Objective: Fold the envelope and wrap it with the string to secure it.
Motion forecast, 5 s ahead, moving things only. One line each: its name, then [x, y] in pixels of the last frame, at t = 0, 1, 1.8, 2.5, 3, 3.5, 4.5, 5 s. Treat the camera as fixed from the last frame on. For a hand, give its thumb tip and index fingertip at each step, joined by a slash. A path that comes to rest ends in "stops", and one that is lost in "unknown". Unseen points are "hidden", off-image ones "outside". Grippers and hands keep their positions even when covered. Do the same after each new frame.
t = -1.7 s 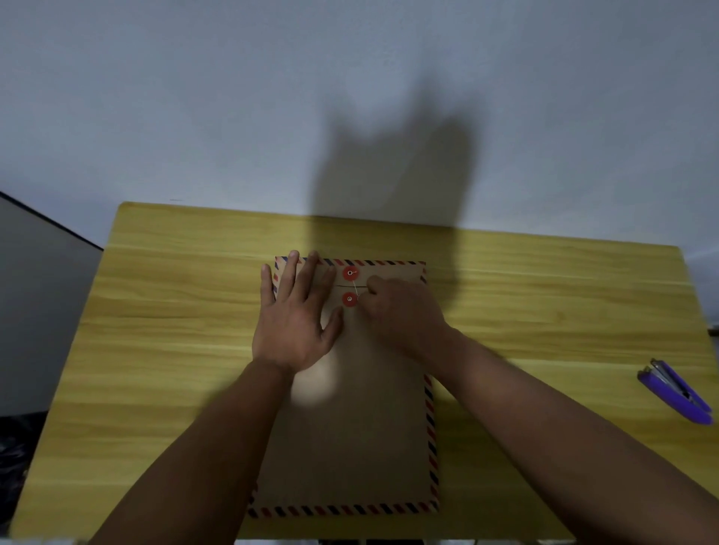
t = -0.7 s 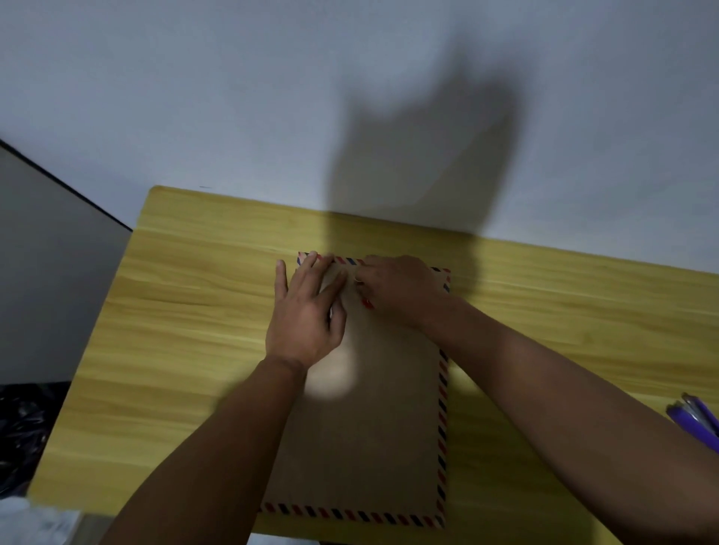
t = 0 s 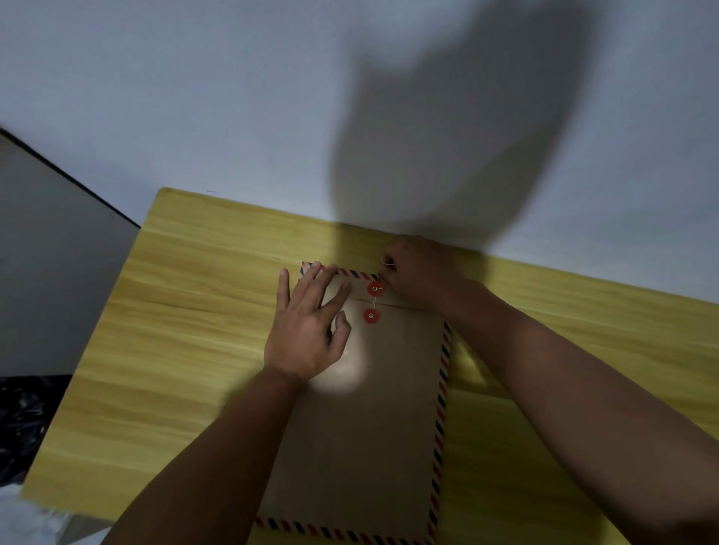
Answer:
thin white closure string: [376, 298] [371, 307] [369, 311] [390, 317] [377, 302] stops
right hand: [382, 265]/[397, 274] [365, 320]/[370, 330] [356, 350]/[357, 349] [425, 323]/[429, 332] [396, 276]/[407, 288] [360, 284]/[362, 276] [392, 351]/[391, 347] [356, 325]/[354, 326]

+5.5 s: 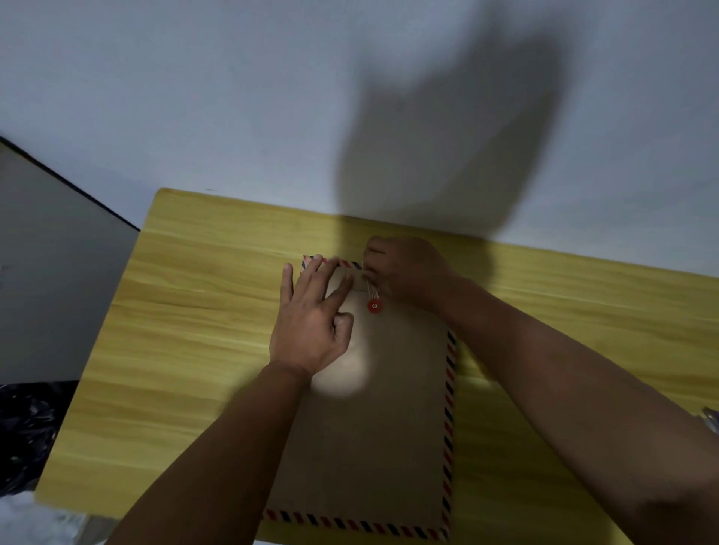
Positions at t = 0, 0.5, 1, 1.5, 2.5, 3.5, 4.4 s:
brown envelope with striped border: [368, 393] [365, 391] [365, 393] [365, 391] [369, 393] [375, 396] [496, 473]
left hand: [336, 312]/[346, 278] [337, 312]/[346, 279] [336, 312]/[347, 278] [336, 312]/[346, 279] [337, 312]/[344, 275] [359, 315]/[347, 277] [472, 350]/[452, 323]
right hand: [368, 272]/[377, 271] [399, 285]/[402, 287] [392, 328]/[392, 325] [382, 328]/[383, 328] [363, 283]/[372, 280] [449, 306]/[465, 314] outside

